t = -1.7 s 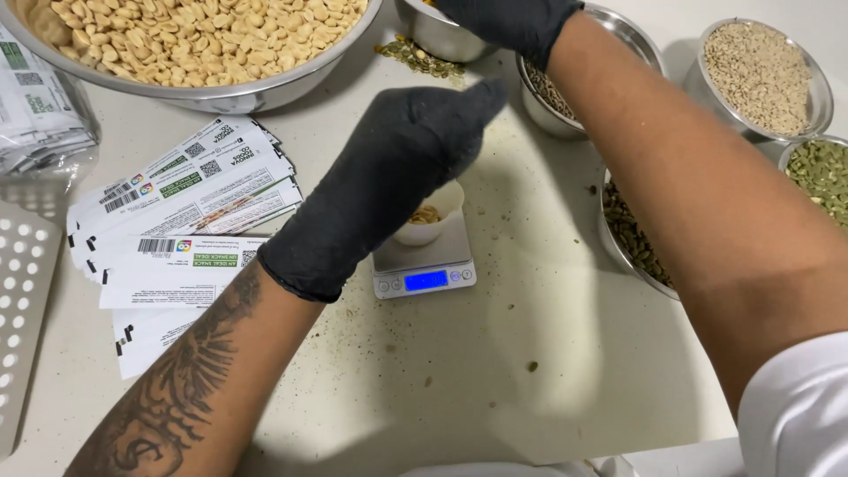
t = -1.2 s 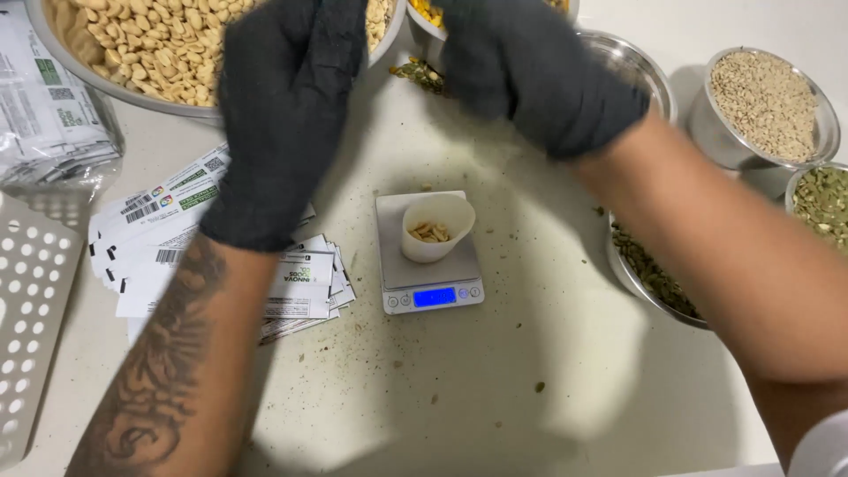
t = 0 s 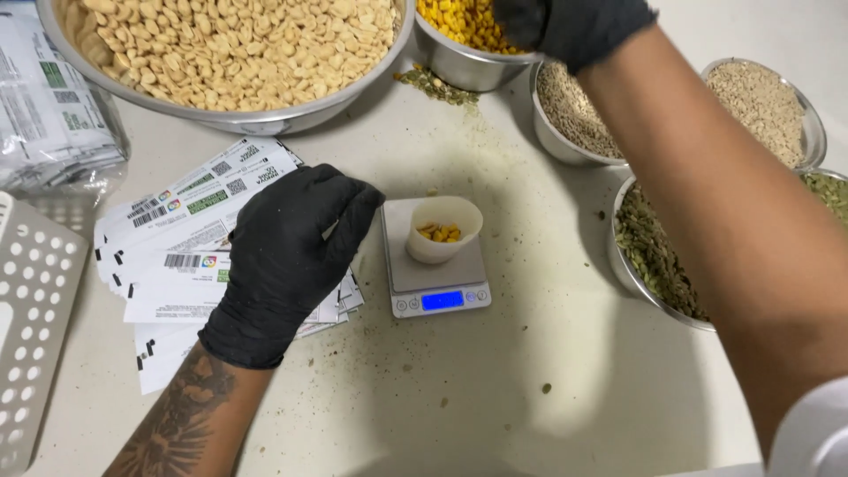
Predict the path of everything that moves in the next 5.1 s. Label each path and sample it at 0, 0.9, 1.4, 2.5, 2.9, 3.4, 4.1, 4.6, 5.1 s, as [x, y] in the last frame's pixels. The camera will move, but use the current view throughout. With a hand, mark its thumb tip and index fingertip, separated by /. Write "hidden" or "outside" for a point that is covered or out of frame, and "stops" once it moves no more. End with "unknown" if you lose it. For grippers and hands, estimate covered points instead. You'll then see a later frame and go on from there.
left hand: [370, 192]/[357, 211] [354, 190]/[339, 217] [360, 191]/[344, 217] [357, 191]/[343, 218] [365, 191]/[356, 204] [366, 195]/[337, 231] [362, 195]/[331, 231] [360, 194]/[335, 228] [346, 196]/[326, 220]
right hand: [470, 23]/[488, 49] [597, 6]/[602, 42] [600, 28]/[620, 63] [595, 11]/[587, 56] [661, 199]/[666, 219] [689, 145]/[724, 207] [428, 97]/[481, 173] [675, 93]/[694, 195] [685, 250]/[687, 234]

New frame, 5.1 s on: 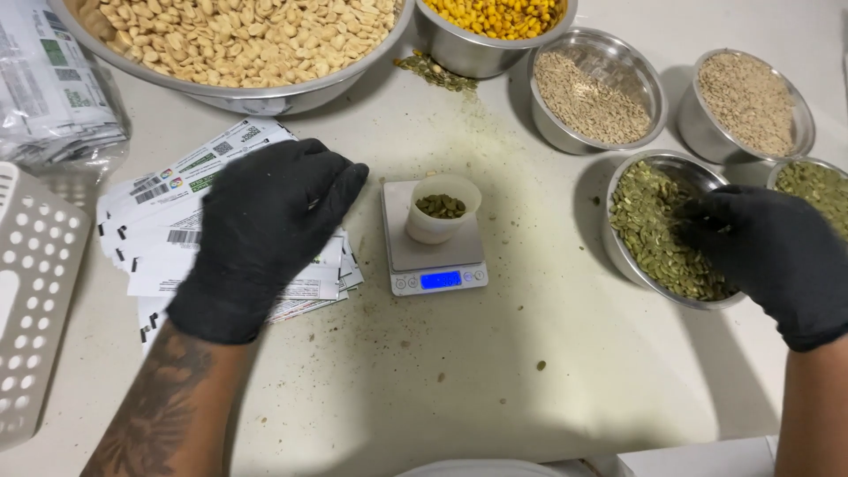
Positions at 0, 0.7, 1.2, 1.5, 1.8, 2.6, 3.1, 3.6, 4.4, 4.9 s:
small translucent plastic cup: [441, 209] [465, 195] [478, 165] [491, 143] [459, 200] [457, 208] stops
green and white snack pouch: [192, 261] [339, 222] [398, 243] [389, 234] outside hidden hidden hidden hidden hidden
left hand: [354, 169]/[334, 192] [314, 220]/[315, 199] [381, 227]/[394, 224] [363, 211]/[375, 208] outside outside/[100, 28] outside/[255, 1] outside/[437, 74] [475, 84]/[485, 101] [349, 116]/[336, 88]
right hand: [678, 231]/[680, 216] [446, 237]/[439, 167] [510, 197]/[444, 129] [510, 158]/[456, 89] [464, 228]/[467, 148] [474, 231]/[484, 153] [484, 223]/[492, 153] [447, 241]/[458, 181] [616, 64]/[596, 23] unknown

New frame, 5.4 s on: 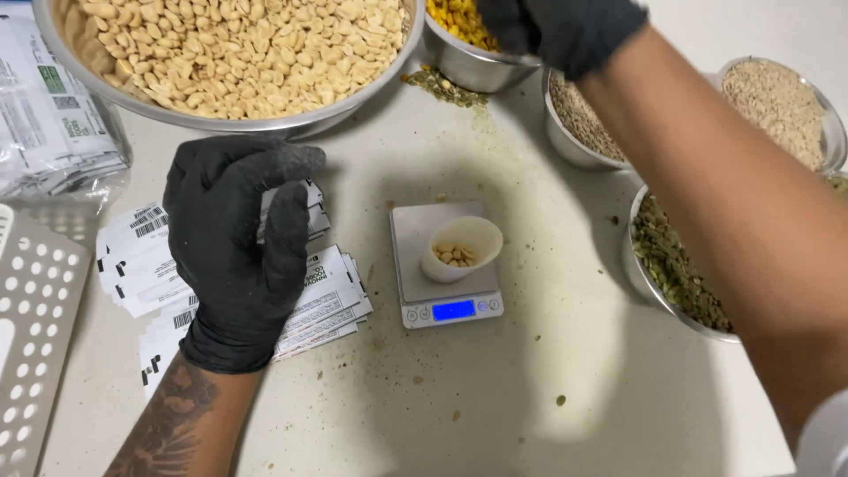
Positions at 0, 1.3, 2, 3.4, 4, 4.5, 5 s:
left hand: [291, 180]/[310, 156] [312, 185]/[335, 171] [309, 184]/[334, 175] [312, 173]/[334, 171] [309, 178]/[330, 177] [299, 183]/[324, 180] [300, 183]/[325, 178]
right hand: outside/[523, 59] [577, 48]/[601, 76] [579, 26]/[614, 100] [681, 214]/[684, 224] [684, 132]/[712, 221] [460, 109]/[505, 187] [459, 107]/[507, 192]

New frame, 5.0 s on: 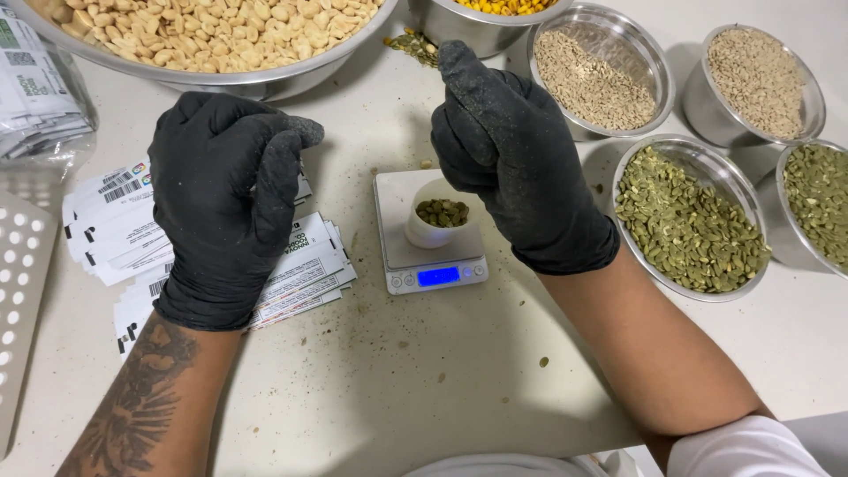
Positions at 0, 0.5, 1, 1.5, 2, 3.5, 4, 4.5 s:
small translucent plastic cup: [440, 215] [440, 215] [440, 215] [440, 215] [449, 188] [452, 206] stops
green and white snack pouch: [285, 257] [285, 257] [285, 257] [232, 281] [326, 222] outside hidden hidden
left hand: [289, 132]/[314, 132] [292, 133]/[316, 134] [319, 133]/[320, 143] [305, 254]/[293, 252] [307, 230]/[297, 202] outside outside/[124, 16] outside
right hand: [450, 53]/[499, 143] [442, 61]/[490, 158] [477, 81]/[516, 154] [666, 191]/[672, 183] [445, 238]/[431, 145] [482, 220]/[497, 121] [492, 216]/[506, 124] [502, 214]/[508, 130]

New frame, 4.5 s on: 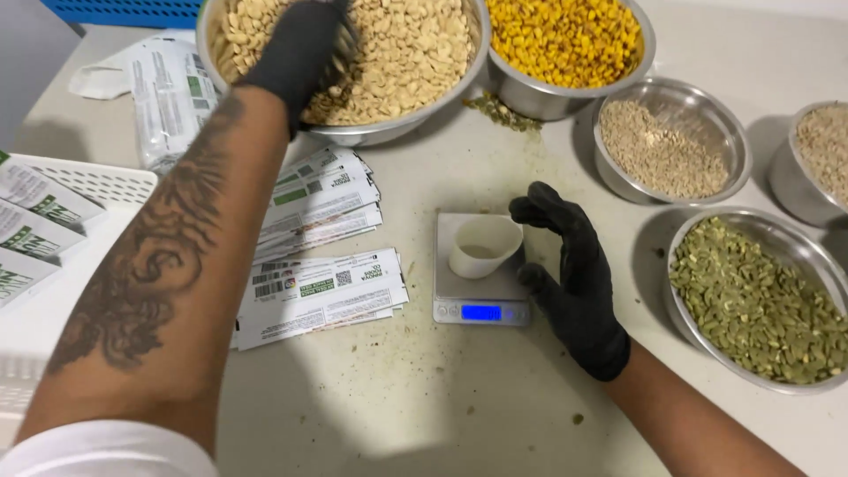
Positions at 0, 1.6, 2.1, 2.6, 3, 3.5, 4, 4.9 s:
left hand: [340, 7]/[339, 40] [418, 106]/[398, 26] [416, 209]/[423, 176] [413, 208]/[423, 182] [416, 212]/[424, 189] [415, 212]/[422, 194] stops

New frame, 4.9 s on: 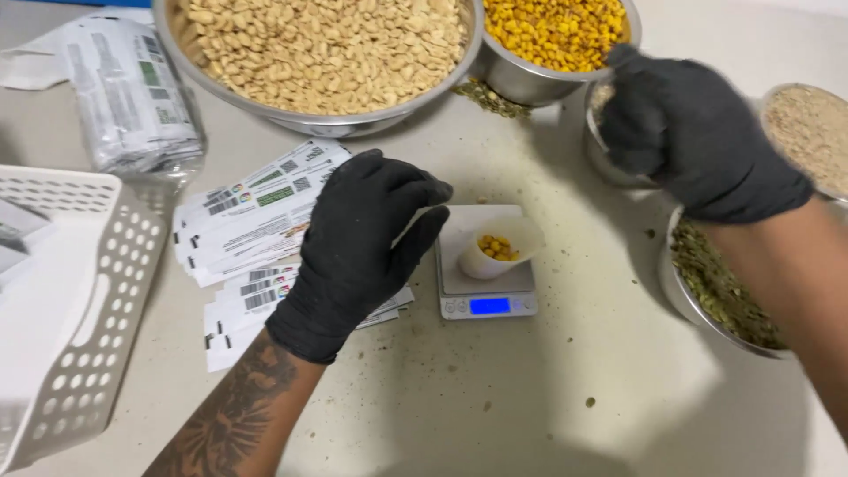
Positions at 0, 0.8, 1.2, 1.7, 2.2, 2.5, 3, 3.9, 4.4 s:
small translucent plastic cup: [498, 248] [498, 248] [498, 248] [498, 248] [498, 248] [498, 248] [498, 248] [498, 248] [526, 245]
green and white snack pouch: [258, 313] [258, 313] [258, 313] [258, 313] [258, 313] [258, 313] [258, 313] [325, 292] [428, 294]
left hand: [443, 207]/[445, 193] [438, 205]/[441, 192] [430, 189]/[433, 183] [433, 195]/[433, 186] [425, 192]/[426, 183] [426, 193]/[430, 184] [424, 193]/[429, 184] [363, 274]/[366, 259] [407, 291]/[407, 277]
right hand: [627, 78]/[666, 120] [646, 66]/[634, 103] [719, 200]/[740, 236] [767, 192]/[790, 238] [543, 102]/[571, 192] [523, 112]/[561, 189] [516, 119]/[562, 196] [617, 259]/[654, 187] [516, 296]/[499, 197]

